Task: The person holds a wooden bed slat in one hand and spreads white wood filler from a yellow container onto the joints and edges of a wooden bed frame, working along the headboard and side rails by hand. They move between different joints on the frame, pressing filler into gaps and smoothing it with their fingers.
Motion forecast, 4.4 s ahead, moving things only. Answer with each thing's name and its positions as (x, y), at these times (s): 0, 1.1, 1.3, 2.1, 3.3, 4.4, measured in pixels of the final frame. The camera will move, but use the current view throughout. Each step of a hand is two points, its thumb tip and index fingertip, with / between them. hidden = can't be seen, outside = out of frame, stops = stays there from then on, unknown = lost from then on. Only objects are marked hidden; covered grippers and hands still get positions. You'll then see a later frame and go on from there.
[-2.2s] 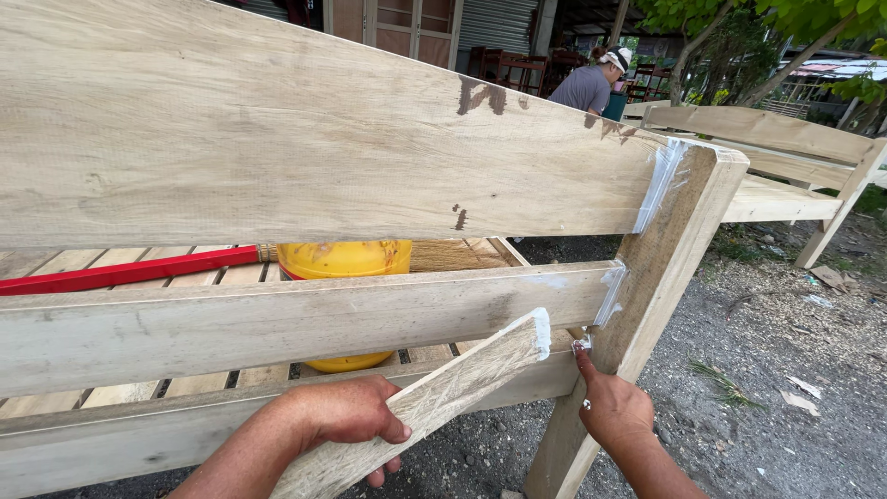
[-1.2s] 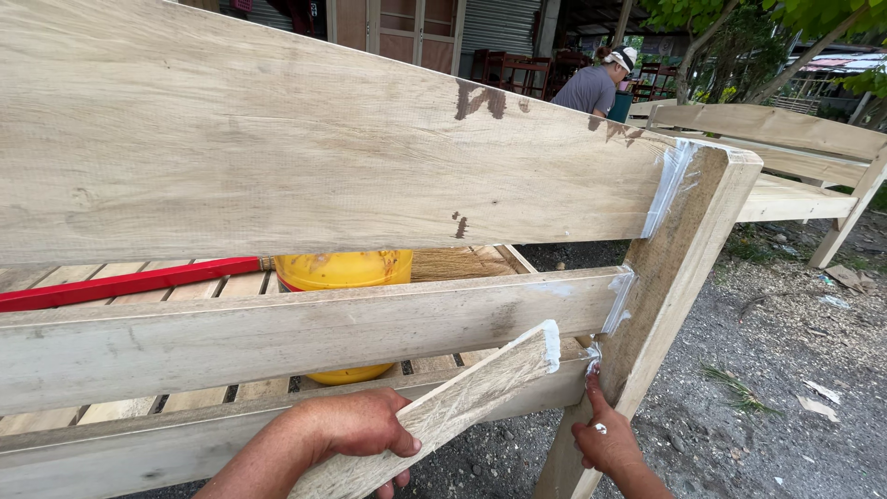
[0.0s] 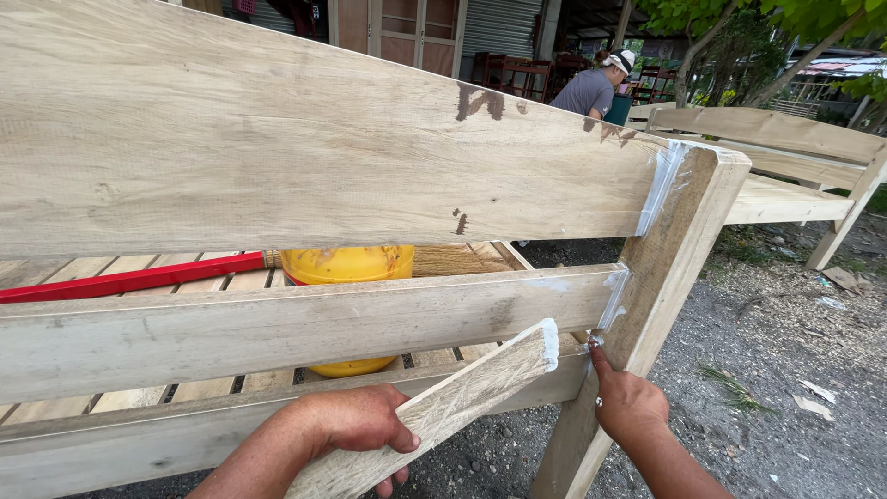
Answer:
pale wooden slat with white filler on its tip: (430, 414) (432, 419) (434, 423) (440, 430) (439, 426) (428, 418)
left hand: (415, 443)/(422, 439) (415, 448)/(424, 442) (423, 452)/(433, 441) (428, 457)/(433, 448) (429, 454)/(430, 446) (418, 441)/(417, 438)
right hand: (610, 402)/(597, 340) (597, 416)/(595, 355) (584, 425)/(589, 369) (563, 430)/(559, 391) (584, 416)/(602, 368) (559, 403)/(593, 355)

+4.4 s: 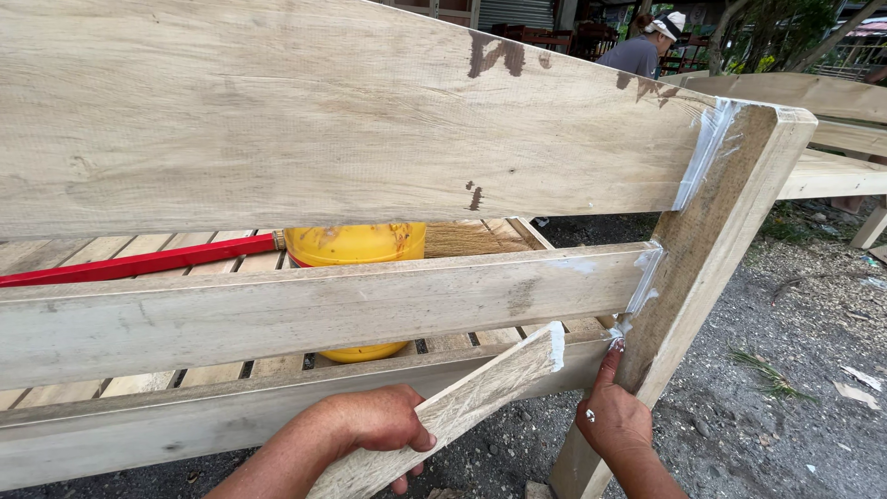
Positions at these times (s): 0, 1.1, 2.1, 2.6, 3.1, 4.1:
pale wooden slat with white filler on its tip: (441, 417) (446, 429) (446, 437) (432, 433) (431, 441) (415, 429)
left hand: (429, 443)/(429, 438) (435, 452)/(434, 448) (433, 459)/(433, 453) (420, 456)/(420, 453) (417, 465)/(417, 457) (399, 451)/(400, 445)
right hand: (589, 399)/(628, 345) (569, 436)/(600, 377) (568, 403)/(614, 349) (550, 435)/(595, 383) (549, 450)/(583, 395) (575, 410)/(604, 362)

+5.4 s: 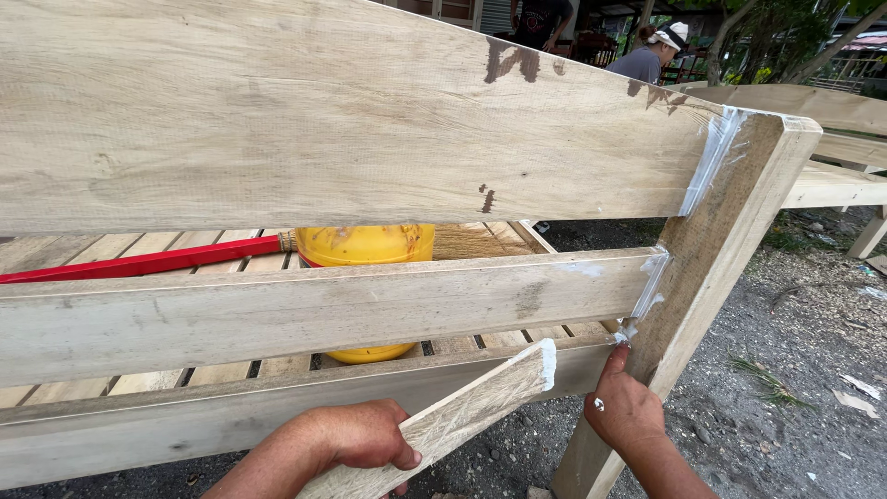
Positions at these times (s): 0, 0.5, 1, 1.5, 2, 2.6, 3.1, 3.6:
pale wooden slat with white filler on its tip: (430, 434) (431, 430) (432, 442) (448, 442) (446, 431) (445, 435) (454, 436) (414, 446)
left hand: (418, 460)/(417, 454) (419, 462)/(416, 455) (417, 472)/(413, 462) (435, 472)/(431, 464) (434, 454)/(430, 449) (434, 459)/(431, 451) (444, 463)/(442, 457) (400, 478)/(396, 469)
right hand: (599, 391)/(635, 343) (602, 393)/(635, 341) (616, 389)/(629, 334) (623, 390)/(639, 332) (606, 395)/(643, 340) (614, 403)/(634, 347) (622, 386)/(628, 328) (592, 391)/(628, 337)

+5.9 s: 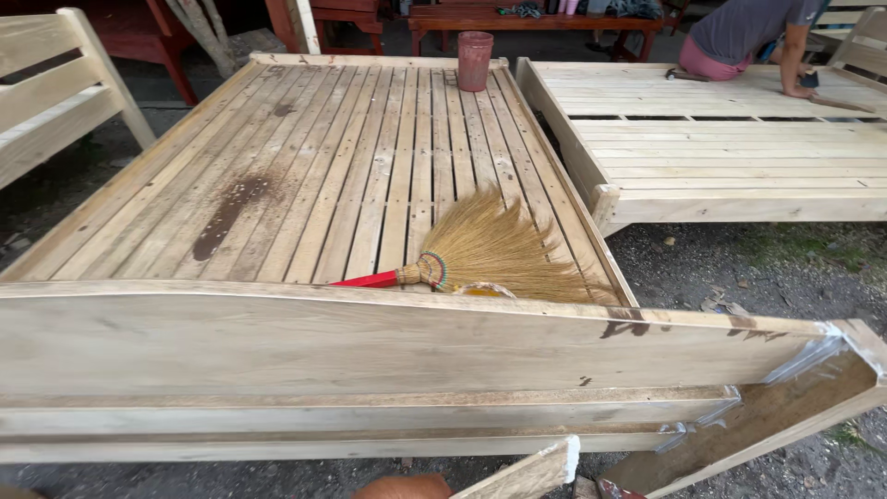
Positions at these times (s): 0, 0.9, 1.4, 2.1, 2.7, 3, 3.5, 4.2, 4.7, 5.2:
pale wooden slat with white filler on its tip: (496, 491) outside hidden hidden outside outside outside outside outside outside

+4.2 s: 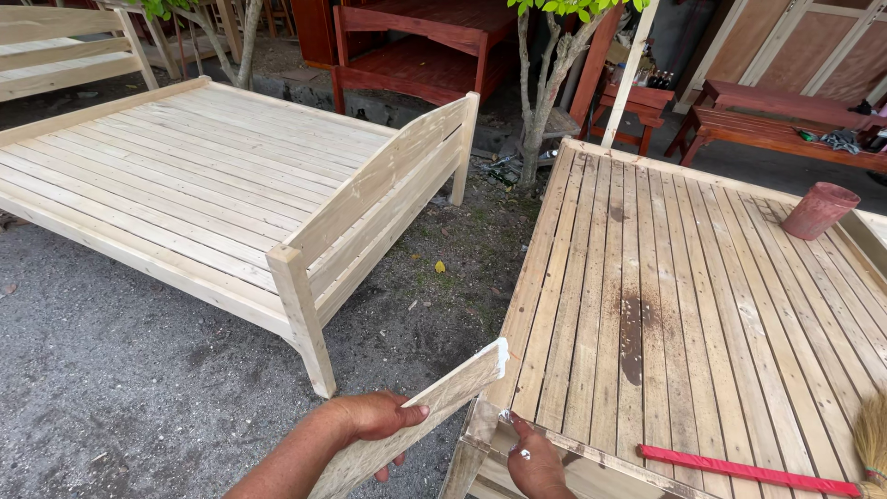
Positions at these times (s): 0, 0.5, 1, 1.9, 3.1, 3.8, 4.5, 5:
pale wooden slat with white filler on its tip: (417, 417) (413, 425) (410, 430) (404, 431) (398, 448) (402, 444) (419, 423) (414, 419)
left hand: (426, 407)/(418, 418) (421, 414)/(410, 425) (417, 419)/(411, 430) (412, 421)/(408, 431) (402, 441)/(396, 451) (405, 435)/(396, 447) (424, 416)/(419, 428) (419, 408)/(414, 421)
right hand: (517, 448)/(510, 414) (505, 477)/(496, 426) (503, 469)/(497, 432) (518, 460)/(510, 428) (520, 460)/(506, 420) (507, 472)/(503, 420) (519, 463)/(507, 424) (501, 468)/(487, 418)

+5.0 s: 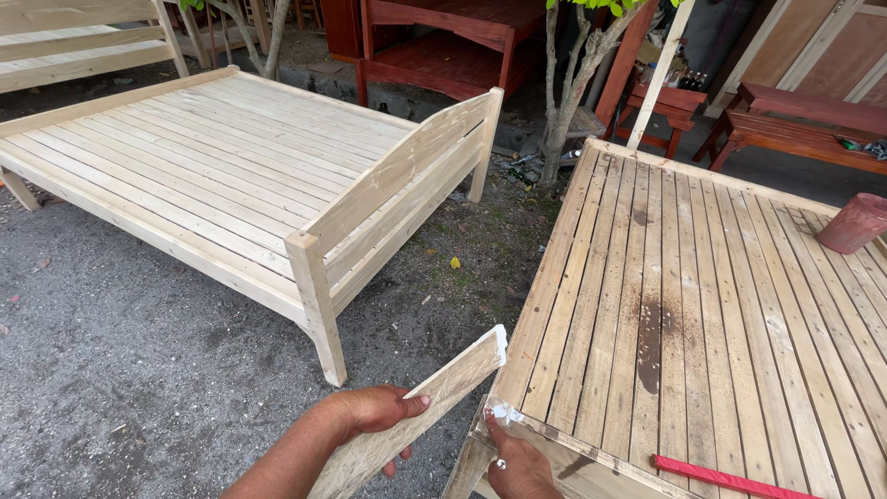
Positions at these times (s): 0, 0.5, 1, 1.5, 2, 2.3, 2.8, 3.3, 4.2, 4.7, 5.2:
pale wooden slat with white filler on its tip: (419, 408) (425, 407) (424, 413) (407, 431) (397, 447) (397, 448) (388, 448) (387, 447) (390, 443) (387, 434) (384, 431)
left hand: (424, 396)/(419, 410) (430, 394)/(427, 408) (429, 401)/(423, 415) (413, 422)/(406, 439) (400, 436)/(395, 452) (401, 440)/(395, 459) (391, 439)/(385, 450) (391, 438)/(382, 454) (393, 434)/(384, 451) (388, 426)/(383, 440) (385, 423)/(382, 436)
right hand: (507, 465)/(494, 412) (513, 466)/(506, 418) (509, 464)/(488, 411) (502, 433)/(514, 378) (498, 413)/(498, 390) (504, 416)/(501, 388) (510, 447)/(511, 421) (504, 455)/(501, 431) (504, 457)/(496, 422) (496, 446)/(482, 417) (498, 455)/(482, 429)

